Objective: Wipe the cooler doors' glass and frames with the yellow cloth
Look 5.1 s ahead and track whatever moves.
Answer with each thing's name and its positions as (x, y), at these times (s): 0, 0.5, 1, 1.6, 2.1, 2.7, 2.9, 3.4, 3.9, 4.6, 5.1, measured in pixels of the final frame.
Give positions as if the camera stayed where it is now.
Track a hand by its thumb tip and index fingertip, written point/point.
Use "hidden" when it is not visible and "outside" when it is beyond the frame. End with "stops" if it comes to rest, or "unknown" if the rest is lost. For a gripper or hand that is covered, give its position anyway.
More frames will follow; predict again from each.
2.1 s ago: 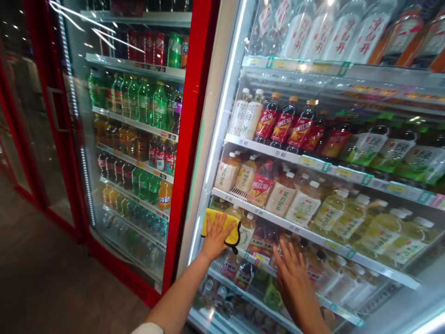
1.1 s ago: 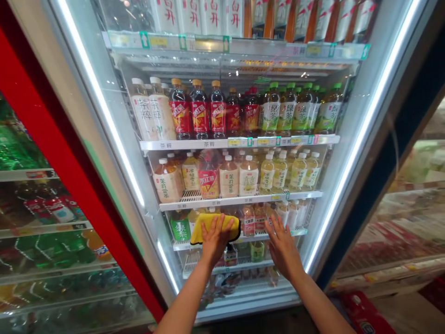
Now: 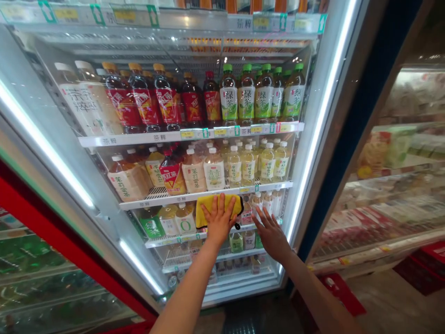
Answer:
yellow cloth with black trim: (219, 210) (225, 207) (242, 208) (259, 208) (267, 205) (280, 204) (285, 194) (285, 191) (287, 182) (289, 182) (273, 188)
left hand: (233, 216)/(233, 201) (241, 212)/(241, 197) (255, 215)/(259, 202) (265, 217)/(279, 211) (275, 213)/(288, 208) (288, 212)/(302, 211) (292, 204)/(308, 200) (295, 202)/(310, 196) (299, 192)/(315, 181) (300, 192)/(314, 181) (284, 195)/(295, 184)
right hand: (266, 229)/(251, 215) (277, 228)/(263, 212) (285, 226)/(274, 211) (294, 226)/(283, 211) (302, 226)/(292, 210) (315, 223)/(309, 206) (319, 222)/(314, 204) (324, 223)/(317, 205) (326, 212)/(319, 194) (322, 204)/(318, 186) (310, 198)/(306, 180)

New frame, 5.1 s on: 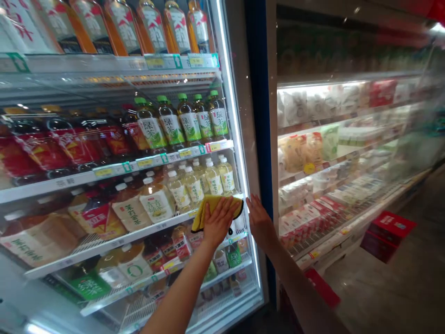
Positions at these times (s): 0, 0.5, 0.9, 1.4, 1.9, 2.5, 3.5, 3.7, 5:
yellow cloth with black trim: (217, 212) (195, 221) (181, 231) (159, 242) (137, 252) (86, 259) (62, 287) (75, 297) outside
left hand: (231, 216)/(237, 203) (211, 226)/(214, 212) (197, 234)/(199, 221) (179, 243)/(178, 229) (159, 250)/(157, 235) (121, 252)/(114, 237) (97, 282)/(93, 268) (106, 291)/(100, 276) (11, 315)/outside
right hand: (253, 214)/(246, 197) (242, 223)/(233, 207) (227, 231)/(215, 214) (200, 245)/(190, 227) (181, 253)/(169, 234) (174, 259)/(159, 240) (125, 281)/(104, 263) (120, 286)/(98, 270) (75, 305)/(53, 286)

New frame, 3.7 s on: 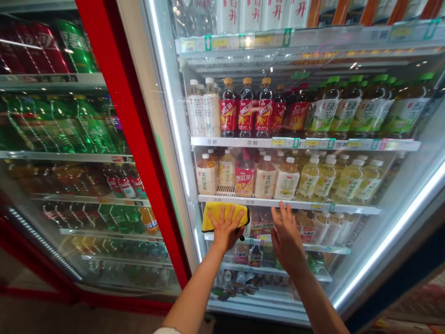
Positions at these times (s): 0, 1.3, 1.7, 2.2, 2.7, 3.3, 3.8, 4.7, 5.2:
yellow cloth with black trim: (225, 217) (181, 205) (190, 222) (195, 204) (199, 188) (224, 194) (232, 187) (256, 207) (278, 202)
left hand: (240, 224)/(242, 211) (199, 208)/(191, 194) (204, 225)/(201, 211) (211, 212)/(210, 198) (217, 194)/(213, 178) (240, 201)/(241, 186) (251, 190)/(247, 173) (271, 214)/(280, 203) (293, 212)/(306, 201)
right hand: (275, 228)/(273, 208) (249, 224)/(250, 204) (242, 226)/(241, 206) (246, 226)/(246, 206) (259, 223)/(261, 204) (276, 214)/(271, 195) (289, 213)/(278, 195) (313, 209)/(301, 193) (328, 210)/(315, 194)

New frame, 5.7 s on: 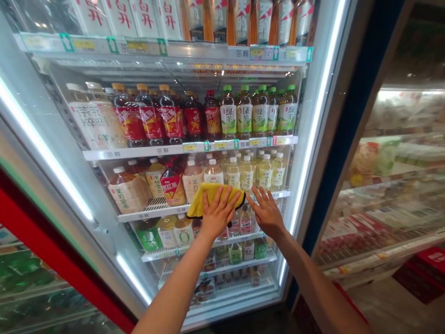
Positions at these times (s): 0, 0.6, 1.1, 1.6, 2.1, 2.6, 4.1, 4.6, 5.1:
yellow cloth with black trim: (215, 199) (230, 196) (234, 187) (243, 187) (263, 176) (271, 178) (297, 170) (296, 163) (284, 166)
left hand: (232, 208)/(238, 194) (246, 203)/(252, 190) (252, 196)/(259, 182) (257, 195)/(266, 183) (277, 185)/(287, 170) (285, 188)/(295, 173) (310, 181)/(326, 168) (311, 174)/(325, 160) (298, 177)/(312, 163)
right hand: (258, 208)/(245, 195) (273, 205)/(261, 190) (283, 203)/(270, 189) (293, 203)/(280, 189) (299, 205)/(289, 190) (306, 206)/(296, 192) (328, 196)/(327, 177) (327, 187)/(327, 168) (317, 183)/(315, 163)

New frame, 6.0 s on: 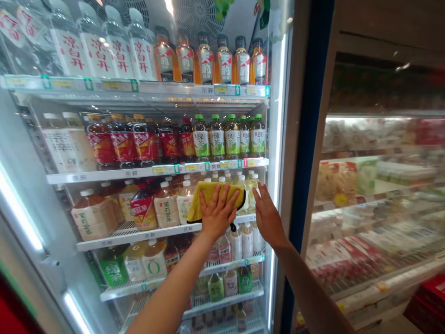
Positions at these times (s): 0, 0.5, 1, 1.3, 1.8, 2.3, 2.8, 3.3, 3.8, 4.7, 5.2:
yellow cloth with black trim: (216, 199) (193, 209) (173, 216) (147, 208) (134, 210) (132, 215) (107, 240) (62, 230) (46, 233) (17, 244) outside
left hand: (235, 206)/(238, 190) (213, 215)/(215, 199) (195, 220)/(194, 203) (172, 212)/(168, 194) (160, 216)/(156, 198) (158, 222)/(155, 204) (137, 239)/(128, 223) (100, 227)/(84, 208) (84, 234)/(71, 215) (56, 246)/(47, 226) (41, 228)/(25, 208)
right hand: (259, 206)/(253, 187) (240, 209)/(234, 190) (221, 213)/(213, 194) (211, 216)/(202, 196) (204, 223)/(187, 204) (185, 227)/(170, 206) (173, 237)/(156, 217) (158, 243)/(141, 223) (128, 247)/(99, 230) (85, 253)/(37, 238) (94, 248)/(59, 230)

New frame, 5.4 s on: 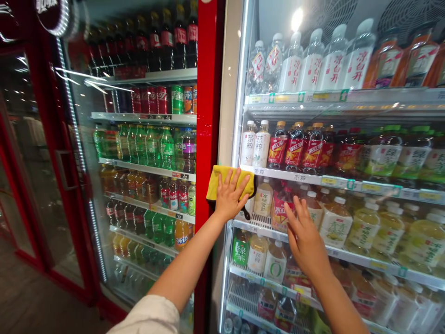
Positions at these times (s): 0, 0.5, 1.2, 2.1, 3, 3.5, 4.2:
yellow cloth with black trim: (230, 183) (244, 182) (250, 189) (306, 179) (311, 183) (335, 192) (373, 174)
left hand: (245, 193)/(247, 176) (257, 196)/(263, 180) (268, 202)/(276, 186) (327, 194)/(340, 174) (331, 192)/(339, 170) (357, 206)/(374, 186) (399, 184)/(413, 158)
right hand: (291, 225)/(287, 203) (298, 224)/(291, 202) (330, 225)/(322, 200) (374, 236)/(361, 209) (415, 239)/(406, 210) (444, 235)/(443, 207) outside

